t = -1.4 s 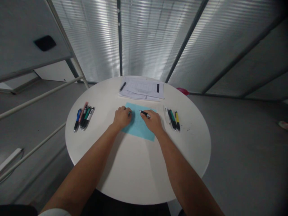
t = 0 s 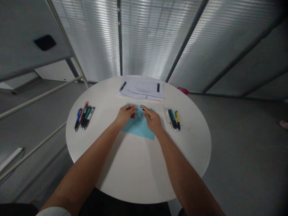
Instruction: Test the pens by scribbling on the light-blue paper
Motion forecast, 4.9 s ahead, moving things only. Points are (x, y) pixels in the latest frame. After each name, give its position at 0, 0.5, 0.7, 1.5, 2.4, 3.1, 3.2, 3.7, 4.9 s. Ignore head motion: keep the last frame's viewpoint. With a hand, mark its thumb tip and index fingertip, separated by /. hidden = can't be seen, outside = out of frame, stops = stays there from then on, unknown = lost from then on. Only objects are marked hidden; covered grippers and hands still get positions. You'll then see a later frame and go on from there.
right hand: (144, 112)/(141, 106) (143, 113)/(139, 108) (143, 113)/(139, 108) (142, 114)/(138, 110) (142, 115)/(140, 112) (142, 115)/(140, 112) (141, 115)/(140, 112) (142, 114)/(141, 112) (143, 114)/(144, 112)

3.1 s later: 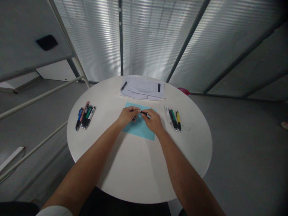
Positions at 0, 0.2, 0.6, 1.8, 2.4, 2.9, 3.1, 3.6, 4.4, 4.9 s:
left hand: (141, 111)/(140, 111) (140, 110)/(139, 112) (142, 111)/(141, 110) (142, 110)/(142, 110) (140, 108)/(139, 109) (139, 108)/(138, 109) (138, 107)/(138, 109) (137, 106)/(137, 107) (136, 105)/(135, 106) (135, 104)/(134, 105)

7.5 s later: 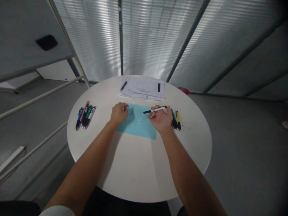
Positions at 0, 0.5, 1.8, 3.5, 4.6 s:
white pen with black grip: (154, 110) (155, 111) (158, 108) (157, 112) (161, 107)
right hand: (169, 105)/(159, 108) (169, 106)/(161, 110) (168, 103)/(156, 106) (154, 111)/(159, 102) (159, 111)/(159, 103)

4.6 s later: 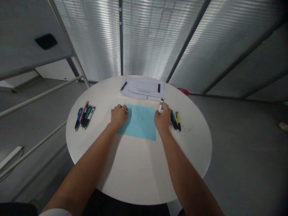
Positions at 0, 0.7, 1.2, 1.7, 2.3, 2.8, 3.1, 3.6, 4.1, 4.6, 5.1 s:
white pen with black grip: (161, 108) (163, 108) (164, 109) (164, 110) (166, 115) stops
white pen with black grip: (90, 117) (90, 117) (90, 117) (90, 117) (90, 117) (90, 117) (89, 120) (93, 120) (94, 121) (94, 123) hidden
green pen with black grip: (87, 116) (87, 116) (87, 116) (87, 116) (87, 116) (87, 116) (87, 117) (91, 117) (93, 118) stops
left hand: (126, 112)/(127, 110) (125, 112)/(127, 110) (125, 112)/(127, 110) (126, 112)/(127, 110) (126, 112)/(127, 110) (112, 107)/(105, 99) (109, 108)/(101, 105) (106, 108)/(103, 106) stops
right hand: (159, 111)/(159, 103) (160, 115)/(158, 111) (162, 116)/(160, 113) (163, 115)/(162, 112) (150, 116)/(146, 116) stops

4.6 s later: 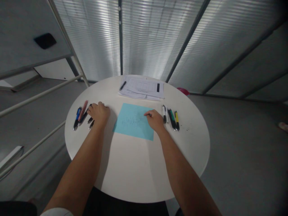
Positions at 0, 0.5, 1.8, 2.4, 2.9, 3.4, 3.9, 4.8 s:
white pen with black grip: (93, 122) hidden (122, 116) (131, 122) (140, 108) (141, 105) (140, 106) (140, 108)
green pen with black grip: (92, 118) (92, 118) (96, 113) stops
left hand: (105, 107)/(102, 106) (104, 107)/(103, 105) (129, 103)/(129, 104) (140, 113)/(136, 116) (131, 106)/(132, 109) (128, 102)/(128, 103) (129, 104)/(127, 104) (130, 106)/(128, 107)
right hand: (148, 115)/(144, 116) (148, 115)/(144, 115) (147, 113)/(143, 111) (140, 114)/(140, 116) (154, 105)/(152, 107) stops

